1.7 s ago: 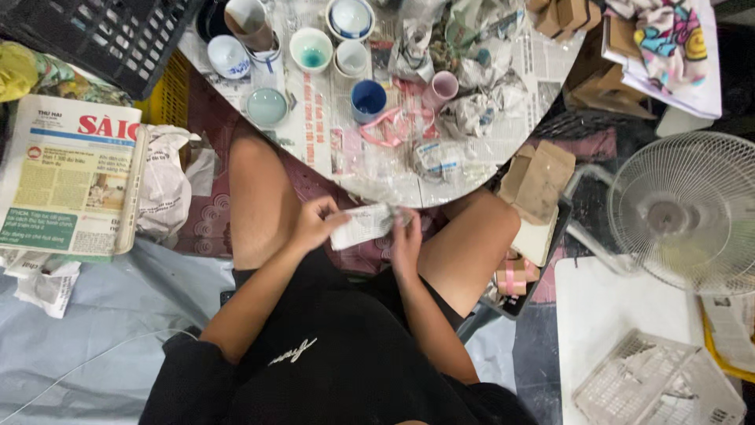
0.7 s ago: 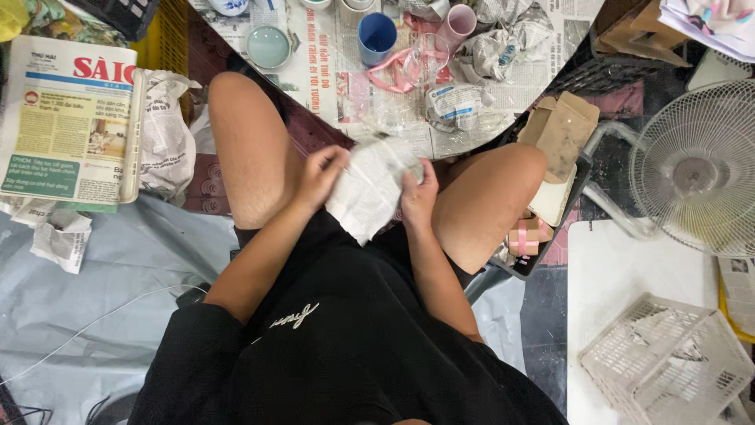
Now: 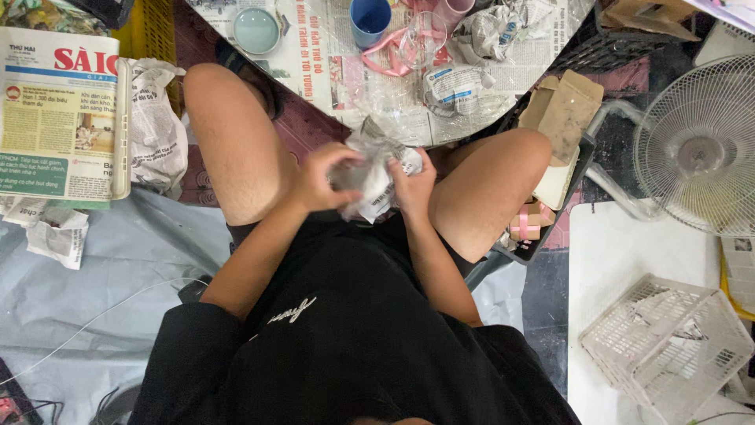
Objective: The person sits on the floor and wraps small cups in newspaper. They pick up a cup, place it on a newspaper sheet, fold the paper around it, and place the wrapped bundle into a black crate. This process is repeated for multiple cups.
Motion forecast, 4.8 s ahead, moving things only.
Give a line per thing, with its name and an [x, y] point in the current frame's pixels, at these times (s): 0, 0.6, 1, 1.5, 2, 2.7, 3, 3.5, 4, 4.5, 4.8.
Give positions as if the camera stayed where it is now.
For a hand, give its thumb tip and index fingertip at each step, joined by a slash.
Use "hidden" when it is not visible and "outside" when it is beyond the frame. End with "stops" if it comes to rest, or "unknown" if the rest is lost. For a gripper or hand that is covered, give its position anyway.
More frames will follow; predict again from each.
small newspaper sheet: [370, 172] [369, 161] [310, 152] [261, 157] [260, 150] [248, 157] [235, 156] [251, 157] [271, 141] [284, 136] [278, 138]
shallow grey-green cup: [256, 31] [256, 31] [256, 31] [256, 31] [251, 30] [273, 2] [245, 140] [267, 133] [258, 150] [259, 147] [259, 142]
left hand: [364, 194]/[361, 158] [355, 159]/[357, 157] [245, 135]/[242, 135] [298, 174]/[283, 134] [299, 170]/[295, 140] [296, 175]/[287, 152] [300, 171]/[280, 133] [195, 161]/[170, 159] [247, 176]/[236, 156] [287, 188]/[269, 149] [286, 186]/[269, 147]
right hand: [390, 159]/[396, 153] [378, 171]/[388, 157] [369, 113]/[385, 99] [301, 107]/[304, 77] [253, 58]/[251, 5] [259, 49]/outside [235, 177]/[240, 107] [259, 165]/[262, 101] [255, 191]/[246, 115] [303, 113]/[324, 70] [303, 113]/[294, 104]

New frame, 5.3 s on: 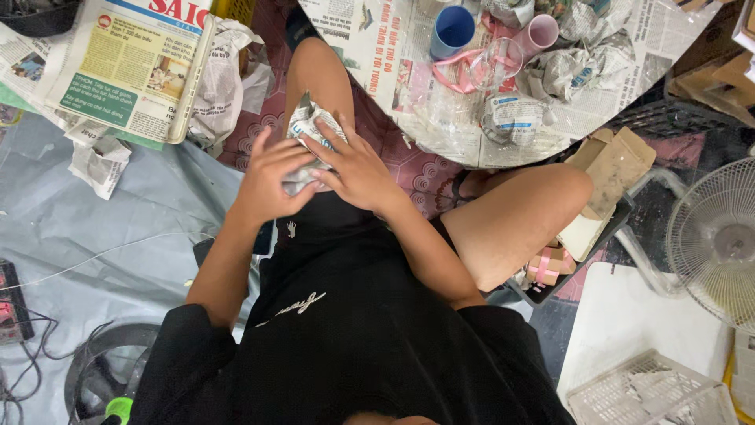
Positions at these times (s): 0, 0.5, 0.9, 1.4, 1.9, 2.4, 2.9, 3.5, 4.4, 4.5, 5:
small newspaper sheet: [311, 142] [303, 152] [306, 154] [319, 150] [320, 152] [318, 145] [308, 150] [308, 155] [316, 132] [316, 129] [332, 126]
left hand: [315, 186]/[312, 158] [307, 132]/[306, 98] [303, 136]/[311, 120] [316, 140]/[319, 121] [315, 142]/[316, 122] [313, 153]/[316, 138] [315, 164]/[311, 127] [282, 161]/[291, 143] [305, 129]/[300, 108] [308, 127]/[303, 117] [317, 136]/[323, 127]
right hand: [313, 173]/[303, 137] [309, 208]/[303, 144] [313, 206]/[308, 148] [364, 152]/[344, 129] [356, 150]/[343, 140] [324, 130]/[334, 111] [325, 147]/[311, 129] [329, 184]/[307, 134] [326, 166]/[312, 140] [329, 163]/[313, 140] [340, 149]/[339, 133]

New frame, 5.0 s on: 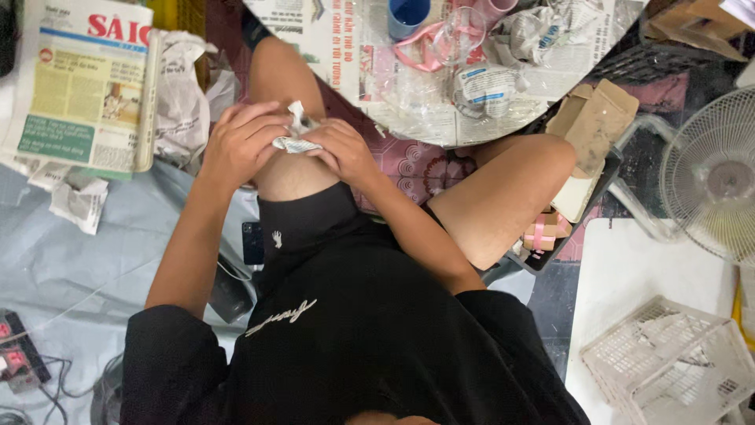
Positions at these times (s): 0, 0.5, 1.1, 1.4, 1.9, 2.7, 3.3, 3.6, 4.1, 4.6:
small newspaper sheet: [295, 130] [421, 103] outside outside outside stops
left hand: [282, 143]/[285, 132] [397, 107]/[404, 94] [439, 95]/[450, 56] [439, 93]/[457, 61] [432, 84]/[449, 60] outside outside outside outside outside
right hand: [308, 152]/[303, 136] [438, 115]/[448, 84] outside outside outside [320, 87]/[318, 38] [285, 107]/[275, 71] [277, 111]/[266, 77] [272, 112]/[263, 80] [281, 130]/[270, 97]

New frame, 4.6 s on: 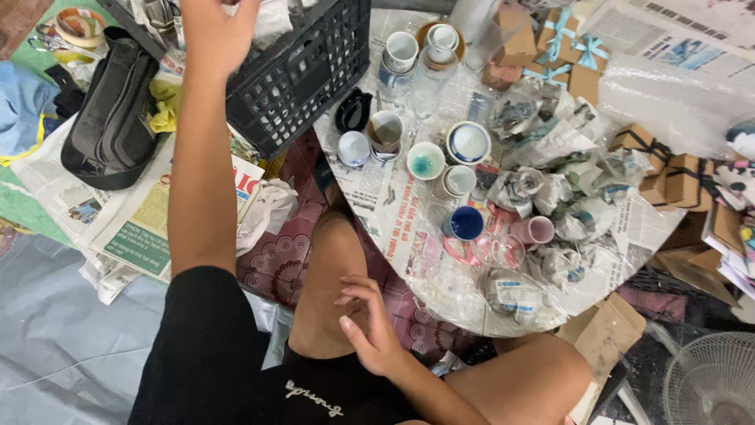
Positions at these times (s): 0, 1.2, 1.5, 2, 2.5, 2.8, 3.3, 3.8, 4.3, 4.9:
larger newspaper sheet with blue bars: hidden [472, 277] [468, 273] [465, 283] [495, 269] [493, 272] [477, 260] [476, 266] [485, 258] [462, 248]
left hand: outside [471, 277]/[465, 271] [464, 263]/[453, 261] [453, 256]/[440, 260] [456, 273]/[457, 262] [459, 287]/[461, 273] [447, 296]/[453, 280] [448, 308]/[471, 282] [456, 292]/[475, 271] [440, 229]/[436, 212]
right hand: [346, 320]/[346, 291] [462, 280]/[488, 294] [482, 277]/[499, 293] [487, 285]/[490, 277] [530, 271]/[531, 267] [534, 276]/[534, 258] [461, 277]/[503, 247] [451, 280]/[526, 252] [493, 269]/[530, 245] [490, 275]/[487, 282]

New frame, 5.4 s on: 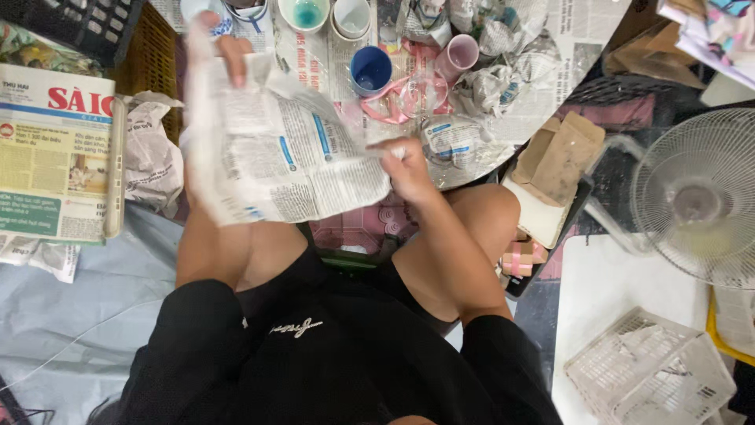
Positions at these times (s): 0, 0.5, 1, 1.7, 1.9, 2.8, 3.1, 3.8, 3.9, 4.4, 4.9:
larger newspaper sheet with blue bars: [283, 148] [267, 212] [280, 241] [266, 223] [272, 222] [268, 206] [270, 211] [261, 212] [259, 211] [280, 211] [294, 209]
white cup with turquoise center: [304, 9] [304, 9] [304, 9] [304, 9] [304, 9] outside [280, 33] [265, 197] [258, 208] [258, 224] [263, 227]
left hand: [213, 41]/[234, 35] [163, 191]/[212, 212] [244, 228]/[214, 202] [284, 229]/[261, 187] [293, 219]/[295, 186] [300, 208]/[300, 184] [302, 213]/[300, 191] [216, 210]/[200, 198] [212, 206]/[205, 197] [233, 247]/[230, 232] [278, 244]/[266, 229]
right hand: [385, 155]/[378, 157] [349, 173]/[351, 183] [338, 199]/[340, 196] [327, 181]/[330, 176] [324, 175]/[327, 164] [290, 36]/[290, 18] [281, 59]/[276, 47] [278, 239]/[291, 231] [276, 246]/[293, 237] [278, 253]/[293, 244] [305, 184]/[318, 155]

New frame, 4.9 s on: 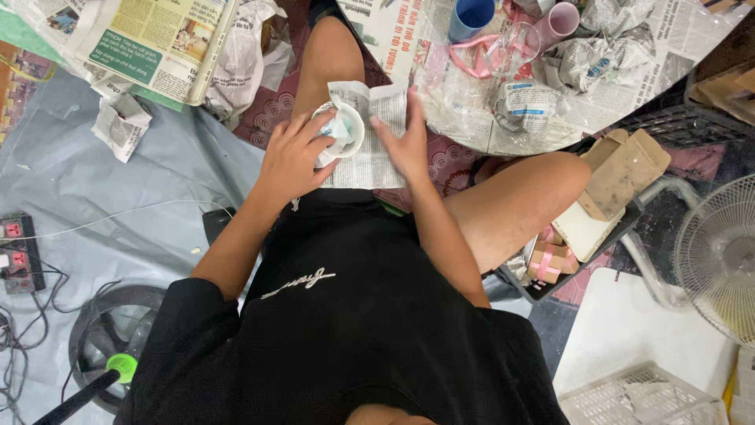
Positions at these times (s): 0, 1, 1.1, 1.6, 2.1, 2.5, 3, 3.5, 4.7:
larger newspaper sheet with blue bars: [361, 137] [328, 152] [329, 150] [321, 144] [319, 142] [326, 136] [328, 133] [326, 134] [347, 150]
left hand: [335, 163]/[331, 143] [330, 120]/[345, 101] [329, 116]/[340, 99] [318, 111]/[327, 97] [322, 114]/[327, 100] [324, 116]/[322, 107] [310, 118]/[313, 102] [321, 151]/[310, 144] [347, 168]/[343, 159]
right hand: [378, 119]/[399, 98] [346, 167]/[344, 126] [353, 169]/[358, 118] [355, 144]/[359, 130] [335, 171]/[324, 145] [335, 164]/[330, 152] [340, 158]/[337, 147] [337, 160]/[335, 147] [359, 171]/[356, 153]

